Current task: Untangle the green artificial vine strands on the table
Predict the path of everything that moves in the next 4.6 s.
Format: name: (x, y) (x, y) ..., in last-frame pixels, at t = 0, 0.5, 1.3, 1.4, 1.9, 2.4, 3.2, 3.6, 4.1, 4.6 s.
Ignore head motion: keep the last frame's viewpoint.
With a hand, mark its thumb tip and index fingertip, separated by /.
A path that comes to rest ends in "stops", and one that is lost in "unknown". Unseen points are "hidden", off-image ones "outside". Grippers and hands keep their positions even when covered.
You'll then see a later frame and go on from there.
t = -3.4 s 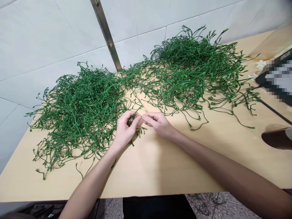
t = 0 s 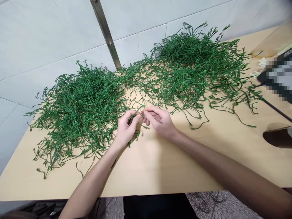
small bunch of green artificial vine strands: (136, 128) (135, 128) (137, 127) (137, 127) (135, 129) (136, 128) (135, 128) (135, 130) (138, 131) (147, 133)
left hand: (140, 115)/(140, 117) (139, 114)/(139, 116) (139, 113)/(139, 115) (139, 113)/(138, 115) (141, 118)/(141, 121) (142, 118)/(142, 121) (138, 112)/(137, 114) (140, 113)/(140, 115) (139, 113)/(140, 115) (144, 120)/(147, 117)
right hand: (144, 114)/(142, 114) (142, 117)/(139, 119) (139, 119)/(141, 122) (139, 124)/(142, 122) (140, 126)/(140, 126) (142, 119)/(151, 111) (143, 114)/(137, 110) (140, 119)/(141, 122) (152, 117)/(156, 123) unknown

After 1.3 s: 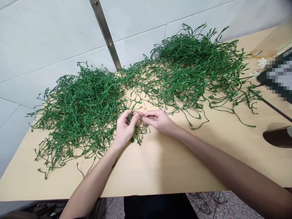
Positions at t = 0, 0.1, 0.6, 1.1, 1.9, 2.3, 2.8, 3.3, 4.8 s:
small bunch of green artificial vine strands: (137, 128) (137, 128) (136, 129) (137, 129) (135, 129) (136, 130) (138, 132) (147, 134) (136, 134)
left hand: (139, 114)/(139, 115) (139, 114)/(138, 116) (141, 118)/(141, 121) (143, 119)/(143, 121) (138, 112)/(137, 114) (140, 113)/(140, 115) (139, 113)/(140, 115) (144, 120)/(147, 118) (149, 121)/(135, 125)
right hand: (139, 120)/(141, 122) (139, 124)/(142, 122) (140, 126)/(141, 126) (142, 119)/(151, 111) (143, 114)/(137, 110) (140, 119)/(141, 123) (152, 117)/(156, 123) unknown

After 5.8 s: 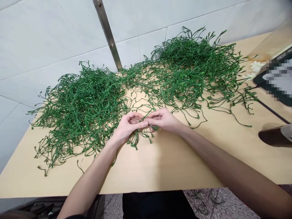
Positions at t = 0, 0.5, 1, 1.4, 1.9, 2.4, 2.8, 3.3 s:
small bunch of green artificial vine strands: (139, 132) (140, 131) (137, 133) (138, 134) (140, 135) (140, 133) (140, 133) (139, 138)
left hand: (148, 124)/(143, 118) (148, 122)/(141, 121) (149, 120)/(145, 130) (147, 116)/(138, 129) (151, 130)/(136, 131) (149, 123)/(133, 127) (143, 114)/(143, 119) (148, 116)/(146, 130)
right hand: (144, 123)/(144, 124) (144, 122)/(146, 122) (145, 122)/(147, 122) (142, 121)/(149, 130) (141, 134)/(154, 126) (140, 128)/(157, 123) (141, 125)/(156, 122) (135, 133)/(145, 138)

